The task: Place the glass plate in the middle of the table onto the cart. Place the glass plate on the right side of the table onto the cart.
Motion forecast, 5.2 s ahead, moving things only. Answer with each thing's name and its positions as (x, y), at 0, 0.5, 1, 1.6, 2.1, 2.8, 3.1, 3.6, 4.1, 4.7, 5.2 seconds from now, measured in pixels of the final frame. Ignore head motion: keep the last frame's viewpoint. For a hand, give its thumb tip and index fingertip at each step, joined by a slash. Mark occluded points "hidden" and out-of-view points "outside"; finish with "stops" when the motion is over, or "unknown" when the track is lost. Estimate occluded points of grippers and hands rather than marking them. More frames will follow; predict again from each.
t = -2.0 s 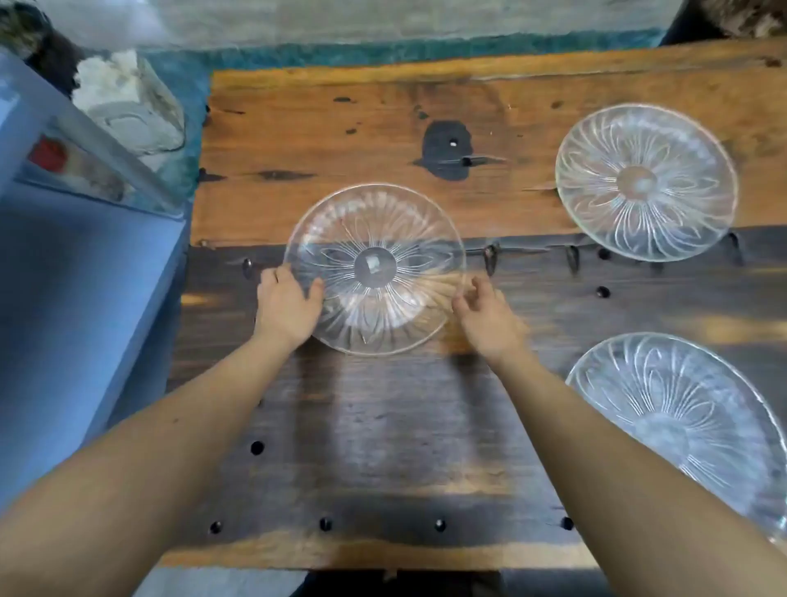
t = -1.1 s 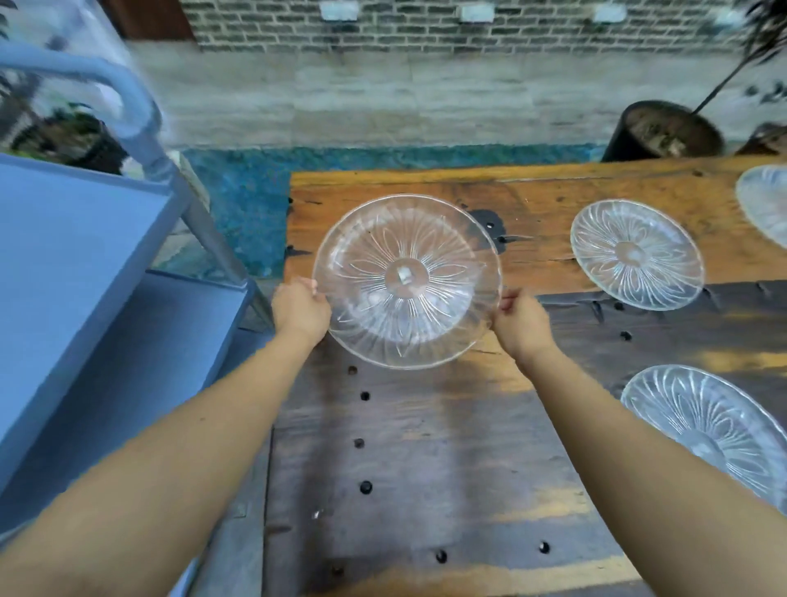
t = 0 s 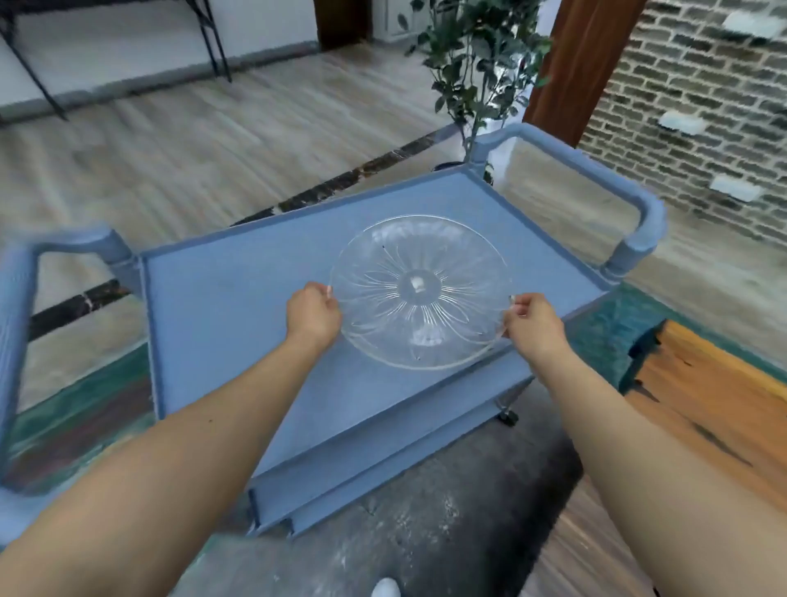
clear patterned glass plate: (421, 291) (361, 286) (363, 286) (356, 276) stops
clear patterned glass plate: outside outside outside outside outside outside outside outside outside outside (667, 426)
left hand: (325, 299)/(325, 294) (275, 304)/(277, 302) (284, 301)/(282, 300) (399, 300)/(380, 276) (690, 399)/(669, 354) outside outside outside outside outside (535, 374)/(531, 368)
right hand: (515, 313)/(511, 303) (437, 296)/(434, 288) (437, 290)/(433, 286) (505, 303)/(525, 282) outside outside outside outside outside outside outside

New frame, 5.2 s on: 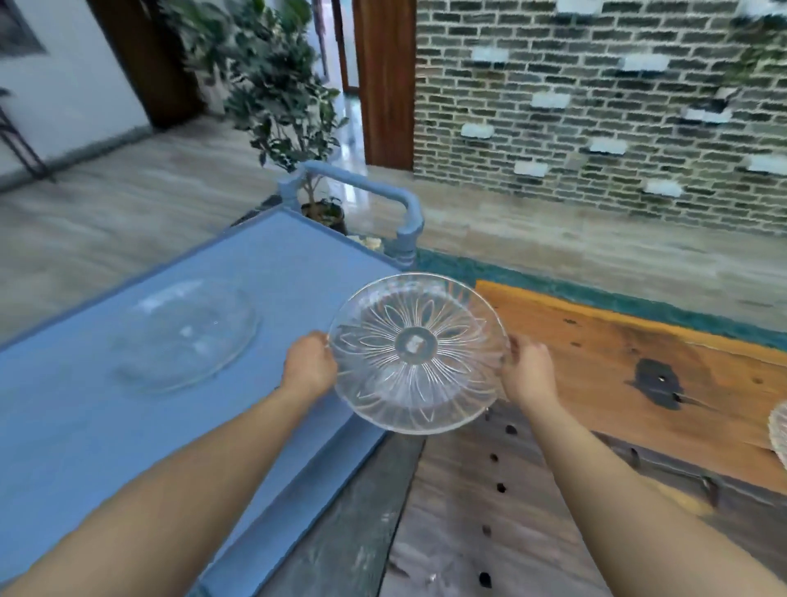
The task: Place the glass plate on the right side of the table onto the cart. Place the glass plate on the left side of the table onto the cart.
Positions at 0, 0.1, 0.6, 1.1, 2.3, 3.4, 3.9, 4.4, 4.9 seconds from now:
clear patterned glass plate: (418, 351) (375, 346) (230, 345) (186, 344) (173, 334) stops
left hand: (322, 351)/(325, 348) (280, 351)/(281, 349) (125, 374)/(134, 370) (85, 372)/(92, 367) (205, 337)/(202, 325) outside/(781, 461) outside outside outside/(785, 446)
right hand: (509, 360)/(507, 348) (463, 341)/(458, 333) (314, 318)/(316, 308) (265, 315)/(268, 311) (303, 313)/(319, 295) outside outside outside outside

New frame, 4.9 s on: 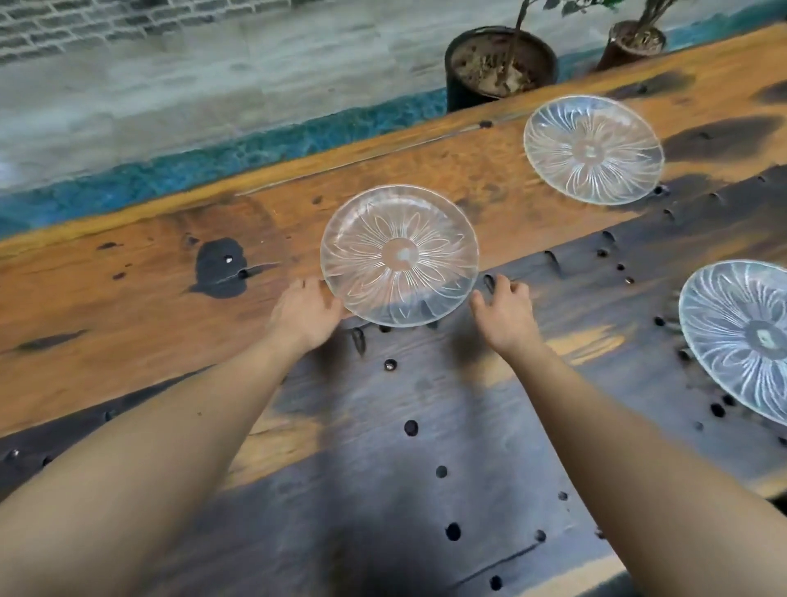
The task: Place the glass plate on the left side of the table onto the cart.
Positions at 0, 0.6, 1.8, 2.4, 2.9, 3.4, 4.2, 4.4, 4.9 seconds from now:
clear patterned glass plate: (400, 255) (401, 256) (212, 319) outside outside outside outside outside outside
left hand: (338, 295)/(314, 287) (326, 271)/(321, 269) (20, 421)/(40, 414) outside outside unknown
right hand: (476, 292)/(494, 282) (474, 276)/(481, 271) (317, 349)/(323, 331) outside outside outside outside outside outside

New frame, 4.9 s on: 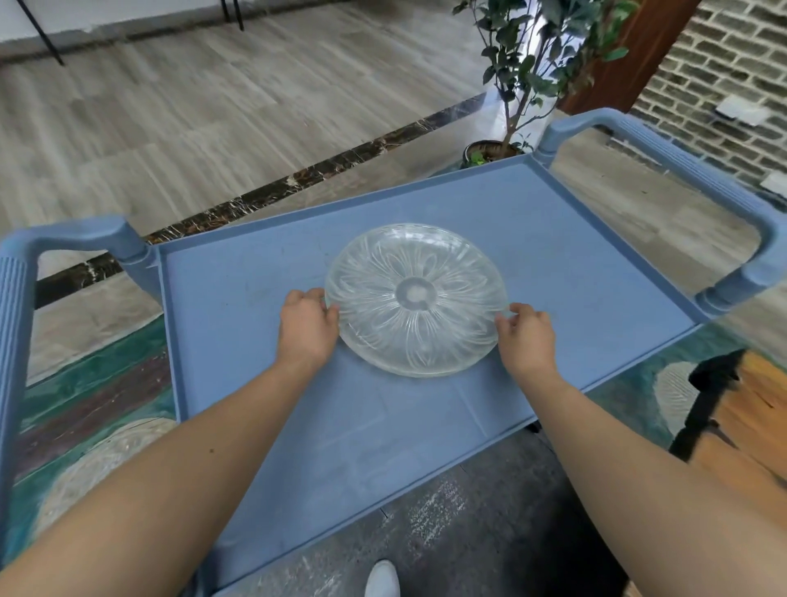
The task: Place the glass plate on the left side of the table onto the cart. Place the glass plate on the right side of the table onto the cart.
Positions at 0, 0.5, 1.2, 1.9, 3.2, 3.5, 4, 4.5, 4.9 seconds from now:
left hand: (331, 305)/(325, 304) (470, 317)/(449, 288) outside unknown
right hand: (503, 315)/(514, 307) (612, 361)/(637, 335) outside unknown

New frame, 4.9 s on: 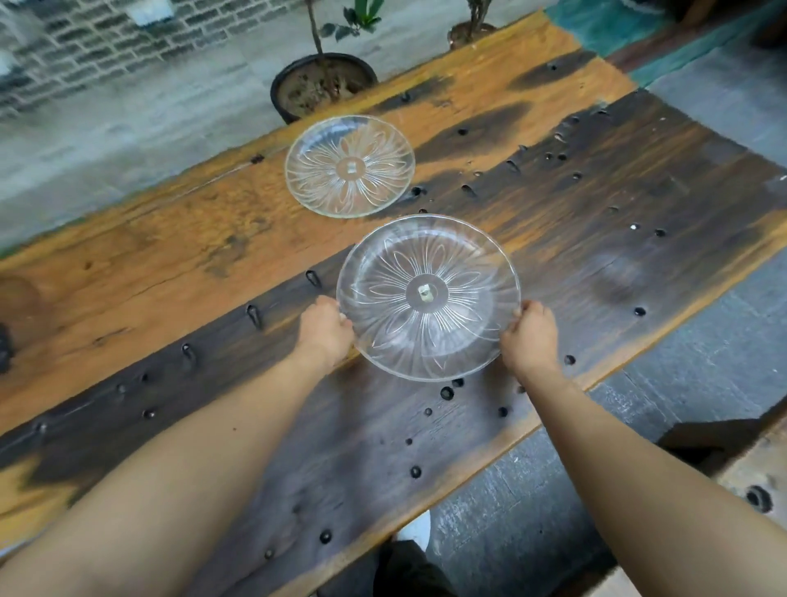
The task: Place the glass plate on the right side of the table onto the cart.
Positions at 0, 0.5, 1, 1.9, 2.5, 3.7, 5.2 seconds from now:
clear patterned glass plate: (428, 297) (251, 312) outside outside outside outside outside
left hand: (341, 319)/(335, 315) (114, 396)/(116, 389) outside outside unknown
right hand: (520, 323)/(523, 312) (343, 316)/(345, 297) outside outside outside outside outside

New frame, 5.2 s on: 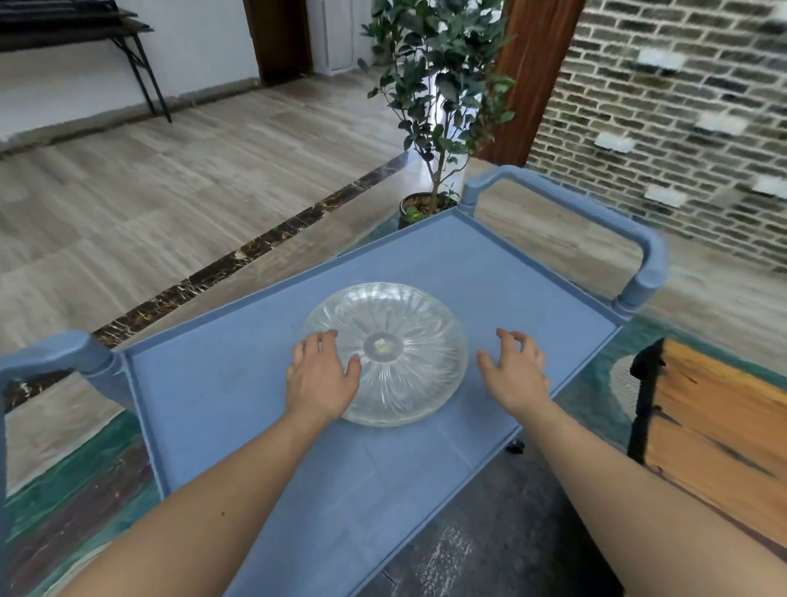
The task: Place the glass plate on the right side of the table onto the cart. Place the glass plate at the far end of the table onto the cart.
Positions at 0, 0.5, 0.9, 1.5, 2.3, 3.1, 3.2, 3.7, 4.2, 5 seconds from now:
left hand: (354, 354)/(332, 331) (554, 392)/(530, 353) outside outside outside outside outside outside outside outside
right hand: (480, 350)/(498, 330) (721, 453)/(752, 437) outside unknown

